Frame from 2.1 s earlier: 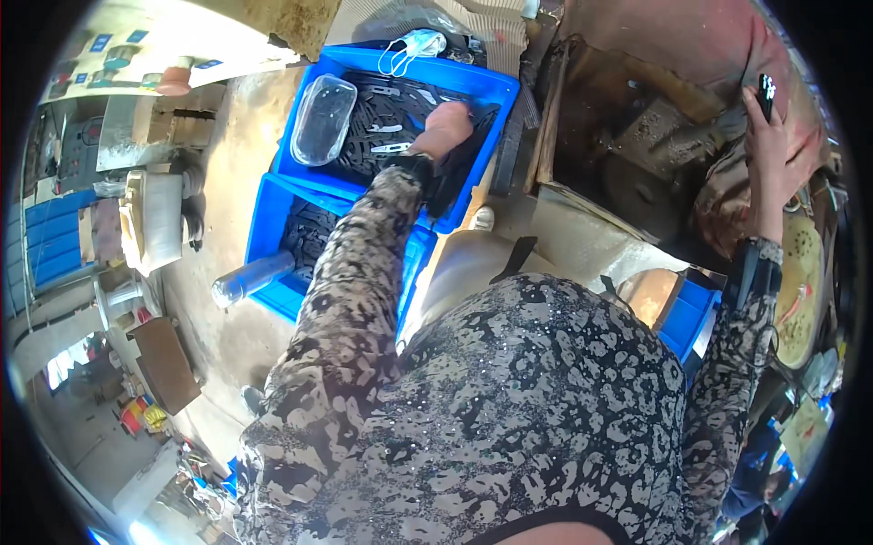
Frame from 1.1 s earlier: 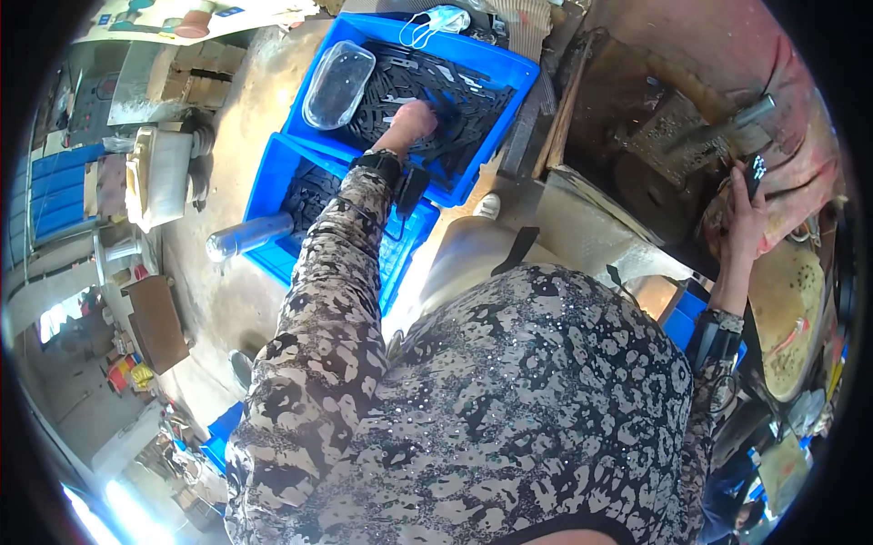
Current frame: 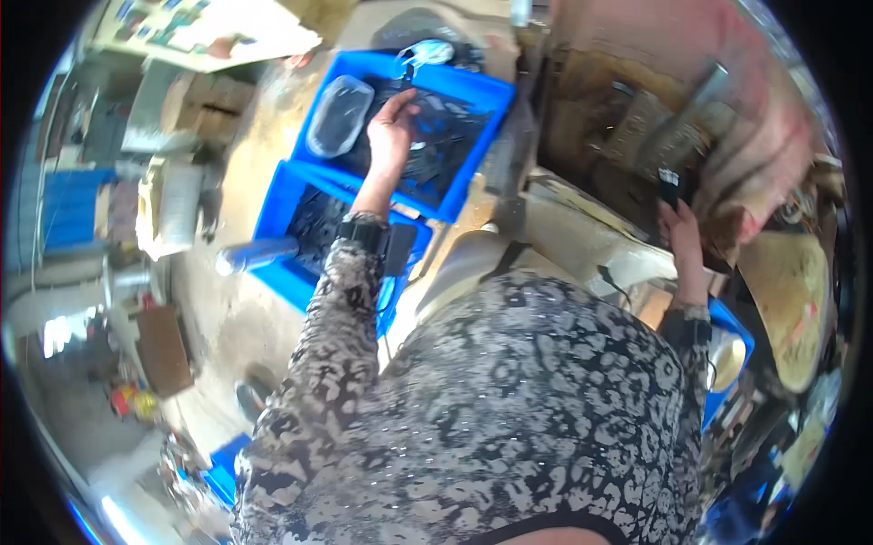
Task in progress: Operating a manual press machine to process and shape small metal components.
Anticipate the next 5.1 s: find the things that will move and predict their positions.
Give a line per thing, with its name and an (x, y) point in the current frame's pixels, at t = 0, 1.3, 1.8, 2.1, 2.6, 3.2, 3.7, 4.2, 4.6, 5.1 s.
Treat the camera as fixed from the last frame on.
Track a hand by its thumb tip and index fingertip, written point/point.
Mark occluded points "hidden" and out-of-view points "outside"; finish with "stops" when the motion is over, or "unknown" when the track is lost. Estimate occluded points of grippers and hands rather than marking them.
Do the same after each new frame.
stack of dark metal blades: (668, 188) (668, 189) (660, 184) (664, 187) (667, 190) (663, 174) (662, 165) (688, 204) (693, 268) (708, 362)
flat dark metal blade: (406, 82) (601, 121) (600, 121) (605, 121) (607, 123) (591, 120) (588, 120) (662, 149) (685, 229) (594, 136)
left hand: (406, 117)/(414, 96) (570, 133)/(591, 137) (573, 133)/(592, 137) (577, 134)/(594, 138) (576, 136)/(594, 138) (565, 126)/(579, 128) (558, 126)/(575, 127) (636, 169)/(645, 171) (684, 239)/(690, 241) (575, 148)/(587, 146)
right hand: (660, 202)/(663, 206) (660, 202)/(662, 187) (650, 205)/(660, 189) (653, 205)/(662, 191) (657, 206)/(662, 194) (653, 198)/(649, 194) (647, 180)/(648, 182) (683, 224)/(673, 226) (687, 308)/(686, 295) (711, 370)/(710, 370)

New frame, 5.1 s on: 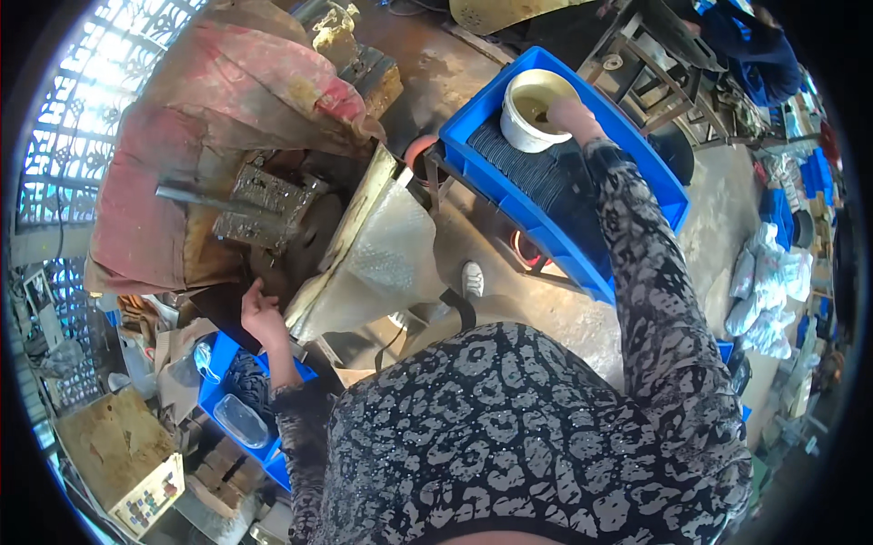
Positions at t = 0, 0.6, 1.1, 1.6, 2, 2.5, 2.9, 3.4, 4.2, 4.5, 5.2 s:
hinged metal press plate with lever handle: (254, 210) (254, 210) (254, 210) (254, 210) (254, 210) (254, 210) (254, 210) (257, 207) (253, 255) (296, 259) (296, 271)
stack of dark metal blades: (543, 117) (622, 240) (618, 243) hidden hidden hidden hidden hidden hidden hidden hidden
flat dark metal blade: (251, 274) (260, 271) (258, 271) (253, 273) (254, 271) (247, 273) (241, 275) (214, 279) (229, 244) (235, 242) (249, 238)
flat dark metal blade: hidden hidden hidden hidden hidden hidden hidden hidden hidden (294, 225) (302, 168)
left hand: (258, 295)/(259, 281) (257, 296)/(256, 280) (256, 296)/(256, 281) (252, 293)/(254, 281) (253, 294)/(254, 281) (262, 297)/(261, 280) (248, 315)/(247, 297) (227, 319)/(219, 302) (239, 274)/(235, 258) (273, 269)/(272, 271) (261, 282)/(261, 261)
right hand: (552, 116)/(556, 114) (623, 245)/(622, 250) (606, 259)/(602, 266) (604, 248)/(602, 255) (605, 258)/(599, 264) (612, 245)/(610, 250) (301, 95)/(309, 86) (171, 164)/(188, 144) (263, 277)/(267, 266) (351, 327)/(344, 313) (251, 221)/(252, 223)

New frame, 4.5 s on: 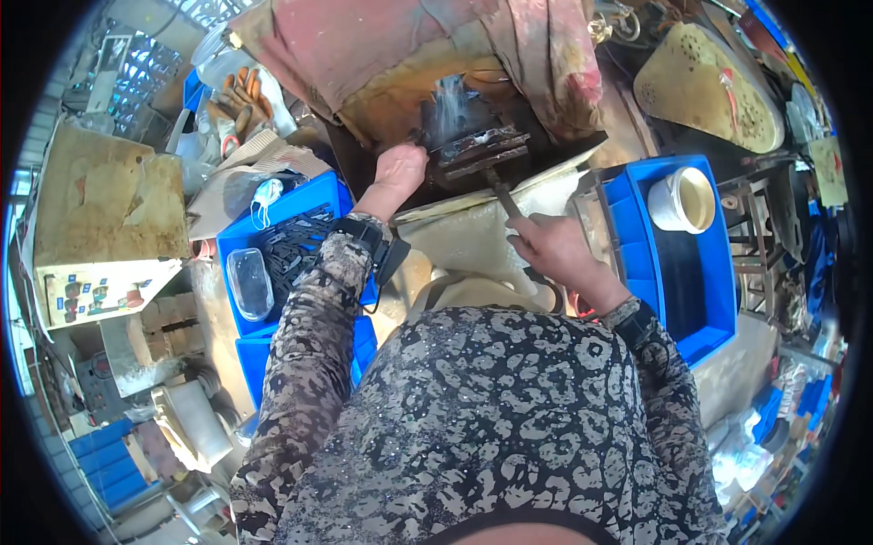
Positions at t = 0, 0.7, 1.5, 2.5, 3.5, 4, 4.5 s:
hinged metal press plate with lever handle: (486, 161) (495, 168) (497, 162) (500, 162) (469, 92) (452, 103) (452, 103)
flat dark metal blade: (421, 112) (459, 116) (470, 144) (463, 149) hidden hidden hidden
flat dark metal blade: (471, 139) (511, 103) (533, 250) (546, 262) outside (528, 19) (547, 148)
left hand: (424, 161)/(420, 162) (452, 155)/(465, 139) (438, 156)/(458, 144) (434, 120)/(428, 133) (427, 173)/(441, 146) (432, 164)/(442, 129) (366, 181)/(364, 148)
right hand: (514, 241)/(516, 226) (491, 103)/(482, 106) (527, 253)/(525, 235) (540, 252)/(533, 234) outside (491, 36)/(502, 17) (523, 156)/(524, 148)

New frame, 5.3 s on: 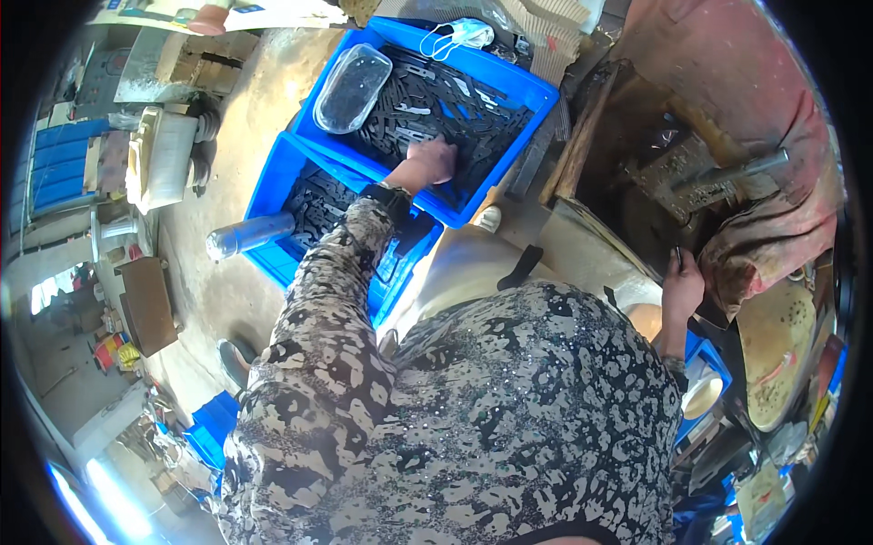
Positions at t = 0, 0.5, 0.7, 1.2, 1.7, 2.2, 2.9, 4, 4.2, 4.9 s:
flat dark metal blade: (678, 259) (680, 273) (681, 274) (680, 265) (682, 235) (690, 229) (695, 233) (771, 119) stops
flat dark metal blade: hidden hidden hidden (451, 94) (557, 67) (643, 154) (461, 92) (640, 162) stops
left hand: (442, 165)/(450, 142) (445, 115)/(454, 113) (450, 112)/(459, 108) (448, 103)/(447, 94) (536, 103)/(554, 66) (592, 162)/(634, 163) (443, 123)/(448, 76) (598, 176)/(630, 172) stops
right hand: (675, 253)/(678, 248) (676, 266)/(680, 261) (678, 267)/(681, 262) (674, 258)/(679, 253) (675, 252)/(670, 237) (682, 244)/(677, 226) (682, 245)/(679, 232) (766, 123)/(770, 129) stops

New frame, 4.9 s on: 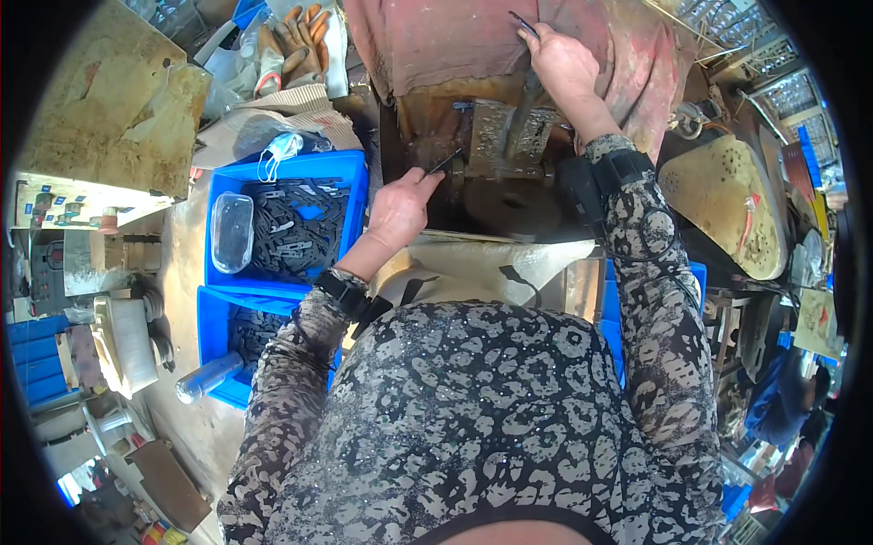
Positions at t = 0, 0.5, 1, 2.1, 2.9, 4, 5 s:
hinged metal press plate with lever handle: (516, 131) (512, 134) (512, 135) (532, 204) (526, 221) (529, 216) (510, 155)
flat dark metal blade: (524, 25) (523, 22) (525, 24) (537, 282) hidden hidden hidden
flat dark metal blade: (443, 162) (423, 146) (392, 124) (461, 146) hidden (500, 174) hidden
small bunch of dark metal blades: hidden hidden hidden hidden hidden (542, 305) (615, 69)
left hand: (422, 193)/(441, 176) (411, 188)/(430, 155) (401, 178)/(400, 135) (445, 170)/(460, 154) (499, 180)/(489, 180) (472, 178)/(497, 170) (309, 225)/(314, 220)
right hand: (523, 33)/(536, 38) (522, 31)/(532, 32) (522, 32)/(533, 34) (534, 284)/(536, 271) (560, 169)/(551, 170) (522, 309)/(526, 293) (597, 79)/(593, 59)

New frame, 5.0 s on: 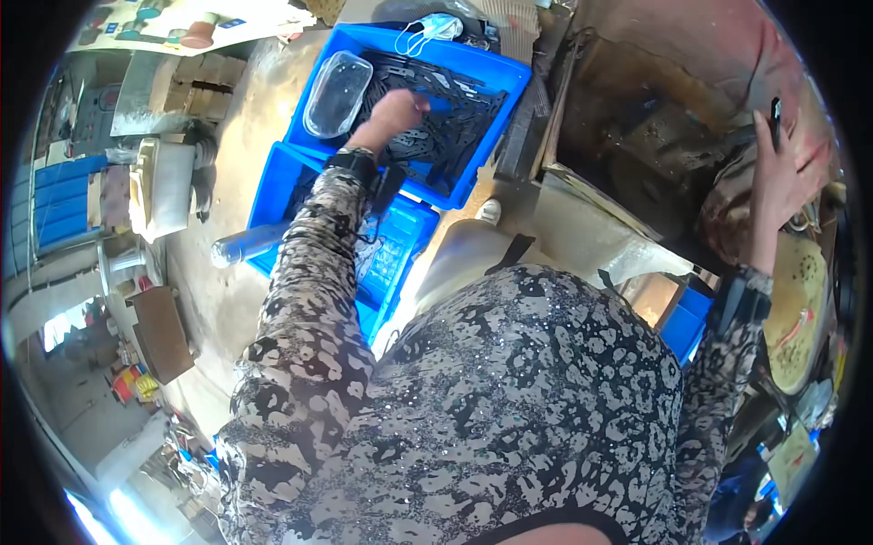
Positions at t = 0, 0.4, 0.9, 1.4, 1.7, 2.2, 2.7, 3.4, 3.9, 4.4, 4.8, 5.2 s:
flat dark metal blade: hidden hidden (432, 121) (561, 50) (585, 62) (586, 68) (564, 47) (564, 40) (567, 41) (564, 47) stops
small bunch of dark metal blades: (776, 123) (778, 101) (743, 186) (684, 192) (668, 174) (669, 175) (666, 159) hidden hidden (674, 162) stops
left hand: (423, 110)/(428, 107) (434, 164)/(431, 158) (421, 131)/(427, 117) (543, 73)/(547, 60) (565, 87)/(580, 68) (561, 82)/(572, 67) (548, 66)/(556, 49) (551, 58)/(554, 45) (553, 58)/(557, 44) (552, 66)/(556, 50) stops
right hand: (760, 121)/(762, 103) (763, 92)/(770, 95) (732, 180)/(732, 174) (676, 204)/(676, 209) (664, 193)/(666, 194) (664, 191)/(665, 191) (654, 184)/(653, 183) (658, 172)/(654, 170) (666, 178)/(663, 174) (666, 187)/(668, 181) stops

